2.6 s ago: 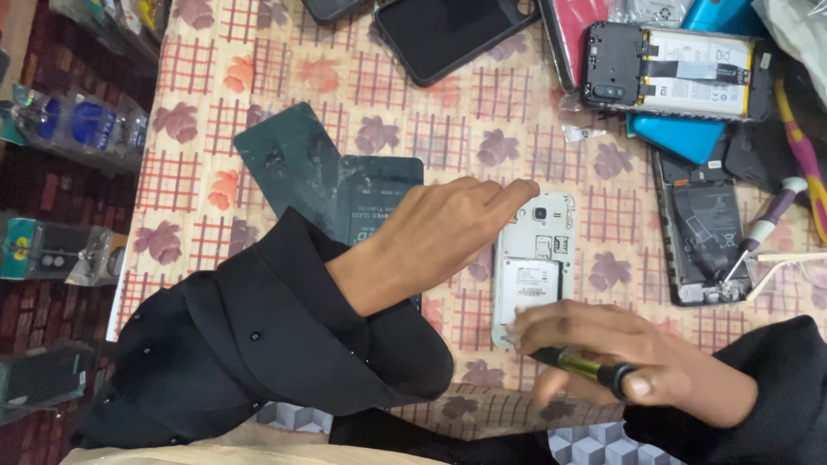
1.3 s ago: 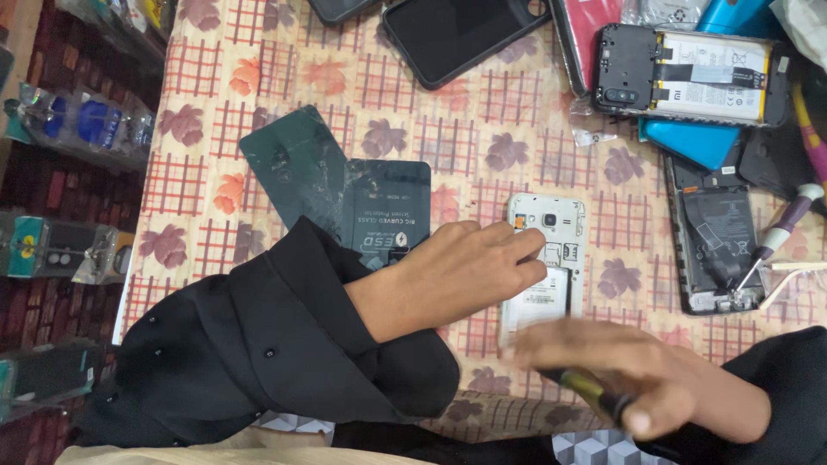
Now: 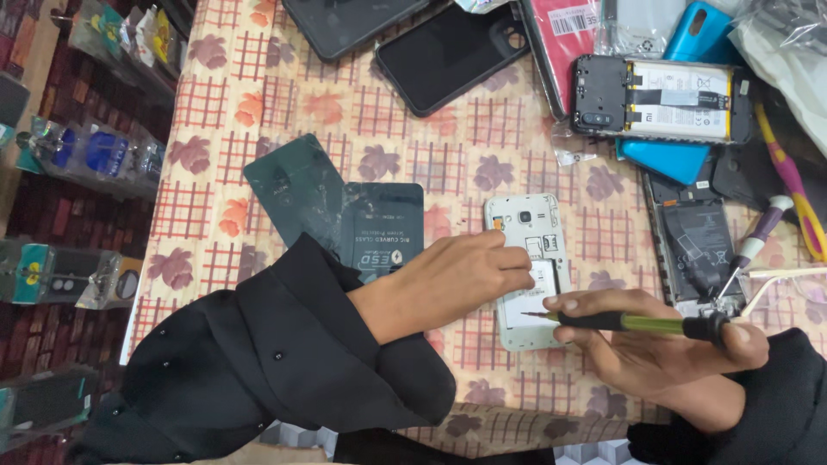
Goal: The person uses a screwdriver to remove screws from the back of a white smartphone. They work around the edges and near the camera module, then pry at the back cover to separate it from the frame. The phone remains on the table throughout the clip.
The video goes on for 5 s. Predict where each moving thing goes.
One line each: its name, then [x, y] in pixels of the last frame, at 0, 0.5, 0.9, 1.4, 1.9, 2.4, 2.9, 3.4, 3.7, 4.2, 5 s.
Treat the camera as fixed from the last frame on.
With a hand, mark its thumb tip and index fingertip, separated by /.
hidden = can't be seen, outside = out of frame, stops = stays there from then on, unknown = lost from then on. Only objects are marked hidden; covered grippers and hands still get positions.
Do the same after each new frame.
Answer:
green and black screwdriver: [640, 323] [685, 332] [686, 336] [678, 340] [675, 336] [663, 355] [653, 355] [640, 370] [628, 357] [623, 380] [613, 341]
left hand: [499, 290]/[525, 283] [534, 296]/[568, 236] [532, 301]/[569, 233] [530, 304]/[570, 239] [526, 303]/[570, 241] [522, 304]/[568, 244] [507, 241]/[521, 189] [499, 231]/[511, 181] [502, 232]/[511, 182] [467, 191]/[475, 159] [425, 218]/[437, 211]
right hand: [597, 338]/[577, 307] [604, 328]/[624, 304] [605, 336]/[627, 309] [600, 339]/[609, 308] [599, 337]/[608, 308] [606, 353]/[603, 332] [588, 357]/[597, 341] [701, 381]/[589, 371] [666, 360]/[580, 357] [667, 380]/[587, 348] [653, 348]/[591, 340]

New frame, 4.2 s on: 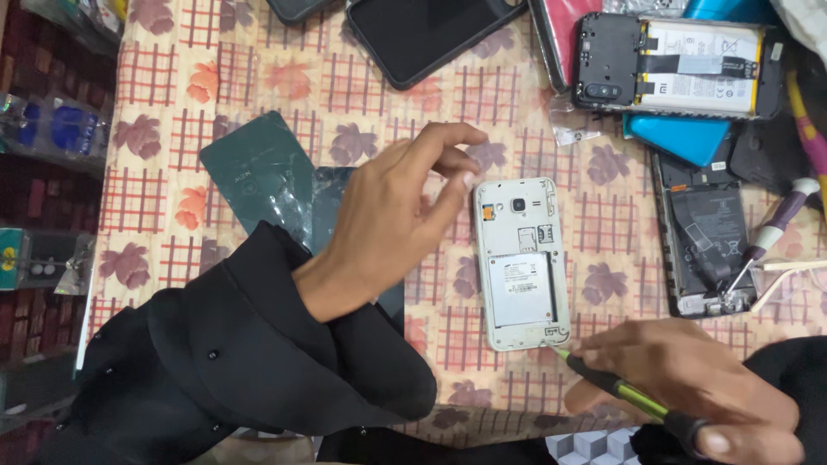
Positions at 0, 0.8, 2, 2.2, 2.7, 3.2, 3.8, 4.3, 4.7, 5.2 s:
green and black screwdriver: [631, 394] [622, 349] [632, 370] [627, 388] [622, 380] [629, 356] [622, 391] [687, 362] [675, 361] [674, 380]
left hand: [461, 179]/[471, 141] [414, 206]/[429, 199] [458, 228]/[492, 199] [471, 234]/[503, 205] [477, 239]/[504, 213] [476, 248]/[505, 218] [481, 248]/[506, 226] [527, 317]/[566, 266] [529, 330]/[571, 282] [529, 335]/[574, 284]
right hand: [681, 402]/[591, 352] [668, 363]/[597, 345] [648, 422]/[599, 354] [680, 420]/[583, 360] [682, 395]/[575, 362] [657, 367]/[588, 357] [675, 408]/[584, 369] [627, 369]/[636, 338] [618, 368]/[618, 336] [629, 403]/[587, 352]

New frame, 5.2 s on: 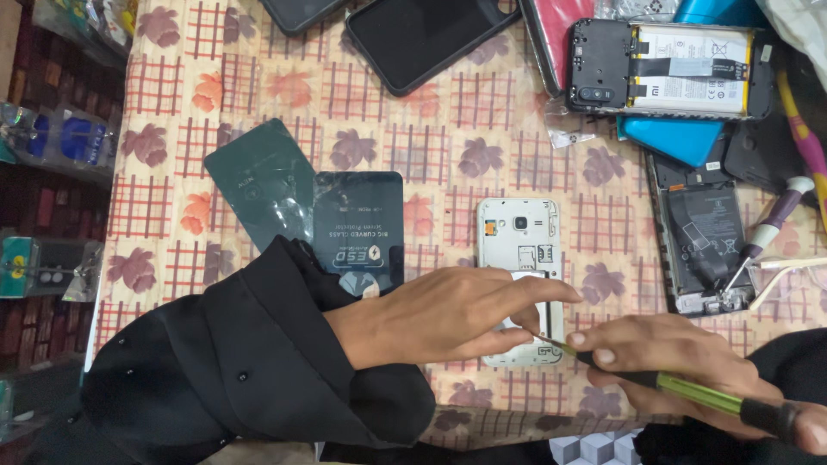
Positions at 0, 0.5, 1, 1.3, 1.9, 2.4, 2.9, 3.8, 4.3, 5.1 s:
green and black screwdriver: [672, 385] [674, 400] [677, 399] [684, 402] [682, 419] [680, 402] [655, 397] [632, 372] [635, 398] [634, 393]
left hand: [528, 341]/[572, 290] [525, 349]/[573, 294] [527, 344]/[569, 287] [530, 344]/[570, 285] [528, 352]/[579, 289] [519, 332]/[562, 257] [515, 324]/[559, 253] [518, 320]/[559, 250] [520, 305]/[551, 244] [493, 240]/[501, 195]
right hand: [628, 408]/[586, 357] [653, 406]/[614, 370] [653, 400]/[617, 365] [631, 397]/[619, 362] [634, 407]/[624, 376] [631, 402]/[625, 377] [715, 414]/[597, 384] [687, 394]/[614, 373] [667, 409]/[589, 359] [692, 421]/[597, 378]

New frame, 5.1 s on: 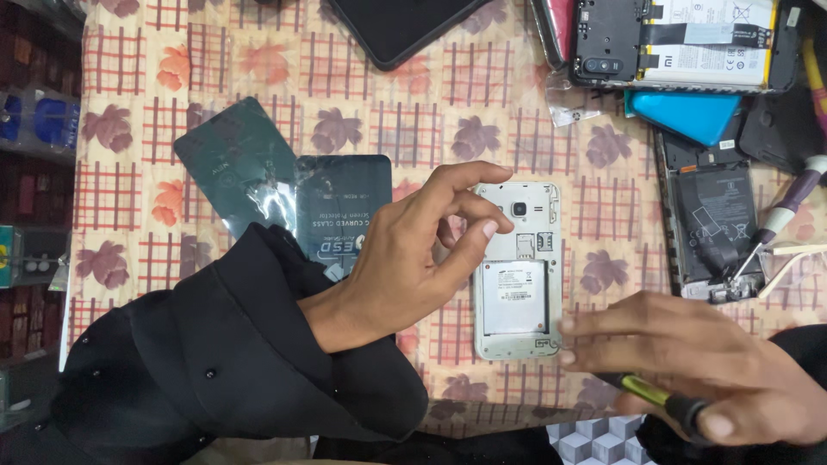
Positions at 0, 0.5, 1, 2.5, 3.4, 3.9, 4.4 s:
green and black screwdriver: [640, 387] [641, 391] [637, 398] [633, 391] [720, 234] [691, 215] [706, 231]
white smartphone with open back: [518, 271] [517, 270] [517, 269] [519, 270] [535, 295] [532, 316] [532, 316]
left hand: [491, 225]/[500, 173] [491, 230]/[501, 175] [489, 231]/[503, 178] [490, 234]/[503, 181] [506, 283]/[515, 176] [430, 180]/[440, 122] [431, 213]/[429, 210]
right hand: [703, 421]/[600, 368] [689, 406]/[600, 362] [694, 424]/[597, 363] [672, 421]/[581, 356] [643, 245]/[825, 213] [623, 237]/[788, 191] [626, 246]/[803, 215]

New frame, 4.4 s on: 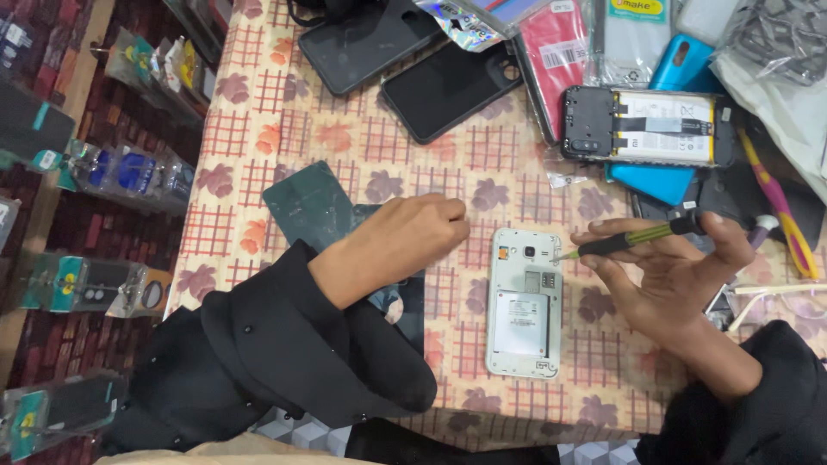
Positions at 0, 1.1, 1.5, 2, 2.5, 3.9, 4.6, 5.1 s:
green and black screwdriver: [640, 236] [646, 237] [628, 239] [623, 237] [619, 241] [619, 248] [642, 258] [645, 259]
white smartphone with open back: [525, 302] [527, 295] [528, 295] [525, 296] [523, 294] [515, 289] stops
left hand: [443, 236]/[442, 233] [521, 258]/[537, 248] [529, 255]/[531, 245] [526, 257]/[529, 247] [526, 256]/[528, 246] [524, 254]/[528, 238] [527, 261]/[529, 250] [530, 265]/[529, 251]
right hand: [592, 258]/[686, 214] [598, 247]/[702, 218] [583, 251]/[674, 222] [578, 248]/[668, 221] [575, 253]/[664, 232] [580, 253]/[671, 241] [589, 263]/[677, 230] [592, 263]/[664, 227]

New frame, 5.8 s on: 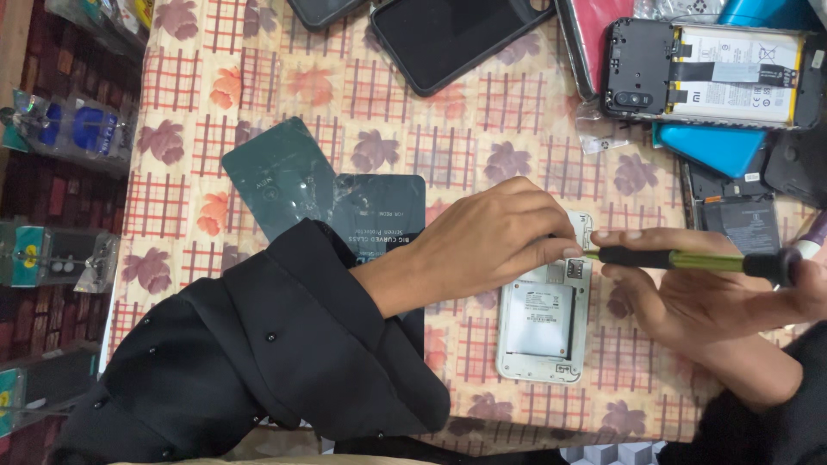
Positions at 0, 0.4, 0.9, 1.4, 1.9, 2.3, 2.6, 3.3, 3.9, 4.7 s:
green and black screwdriver: [685, 260] [685, 255] [654, 243] [632, 252] [630, 241] [651, 237] [639, 239] [644, 263] [743, 235] [686, 232]
left hand: [574, 256]/[561, 241] [574, 249]/[562, 239] [570, 238]/[562, 233] [550, 197]/[548, 202] [546, 190]/[548, 199] [544, 190]/[545, 204] [546, 200]/[543, 206] [541, 196]/[545, 200] [544, 310]/[580, 206] [549, 309]/[571, 216]
right hand: [617, 258]/[775, 269] [619, 249]/[780, 264] [624, 283]/[633, 245] [651, 305]/[637, 283] [586, 272]/[674, 227] [617, 237]/[726, 204] [604, 252]/[701, 223] [582, 277]/[679, 223] [649, 231]/outside [617, 245]/[728, 227]

